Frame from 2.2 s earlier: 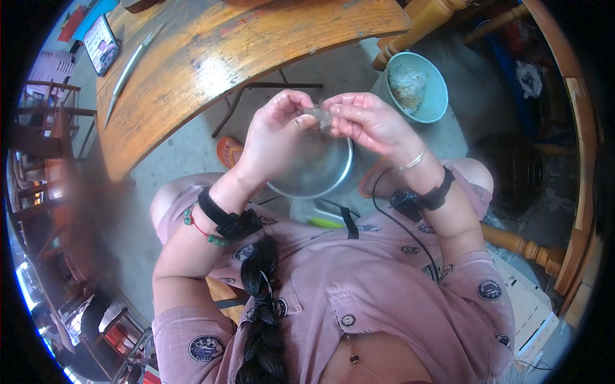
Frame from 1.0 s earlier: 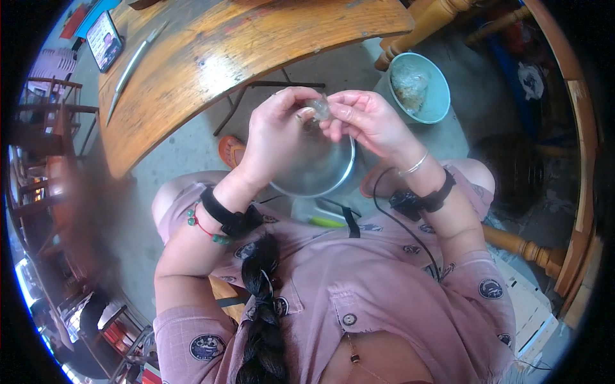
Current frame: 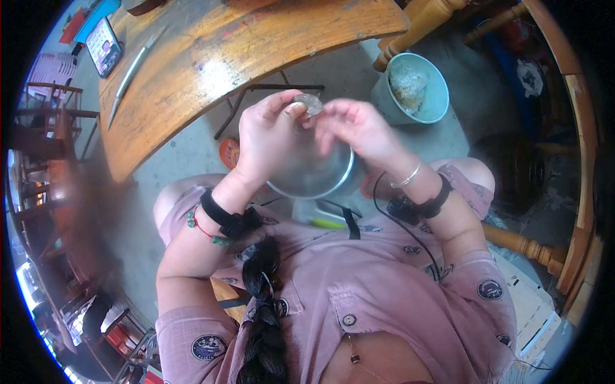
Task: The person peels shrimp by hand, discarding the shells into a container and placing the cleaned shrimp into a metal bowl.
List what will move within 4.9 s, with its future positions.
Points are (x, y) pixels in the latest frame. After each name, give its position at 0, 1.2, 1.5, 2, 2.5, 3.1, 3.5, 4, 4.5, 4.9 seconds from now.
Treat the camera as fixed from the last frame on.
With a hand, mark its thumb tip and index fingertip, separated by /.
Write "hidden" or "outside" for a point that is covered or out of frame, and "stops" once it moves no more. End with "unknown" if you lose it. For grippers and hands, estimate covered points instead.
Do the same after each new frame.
raw grey shrimp: (308, 104) (322, 107) (322, 106) (327, 130) (323, 118) (322, 126) (327, 123) (310, 103) (317, 119) (309, 119)
left hand: (296, 103)/(301, 93) (317, 114)/(325, 114) (318, 117)/(322, 121) (319, 123)/(322, 137) (313, 119)/(316, 122) (316, 126)/(318, 134) (315, 117)/(320, 110) (299, 102)/(306, 118) (309, 117)/(313, 127) (307, 116)/(311, 126)
right hand: (320, 121)/(310, 120) (331, 104)/(319, 93) (333, 103)/(322, 94) (338, 114)/(329, 107) (338, 104)/(329, 107) (333, 118)/(335, 112) (332, 129)/(329, 125) (376, 78)/(380, 78) (433, 70)/(435, 71) (421, 94)/(424, 91)

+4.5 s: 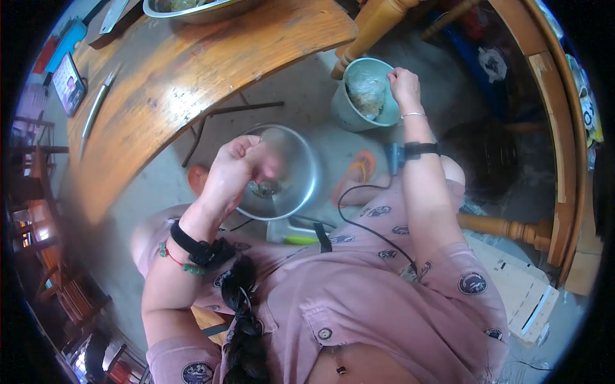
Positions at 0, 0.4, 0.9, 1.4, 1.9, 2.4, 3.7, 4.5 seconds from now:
raw grey shrimp: (272, 141) (264, 143) (277, 146) (270, 155) (275, 157) (271, 148) (276, 145) (270, 138)
left hand: (264, 141)/(269, 150) (262, 140)/(267, 149) (266, 148)/(270, 158) (270, 157)/(273, 166) (272, 157)/(275, 165) (266, 146)/(273, 155) (267, 142)/(277, 148) (263, 140)/(271, 145)
right hand: (389, 72)/(392, 73) (380, 98)/(383, 95) (290, 134)/(278, 120) (282, 156)/(275, 148) (279, 153)/(274, 149) (281, 146)/(268, 136) (283, 136)/(271, 132) (276, 135)/(271, 128)

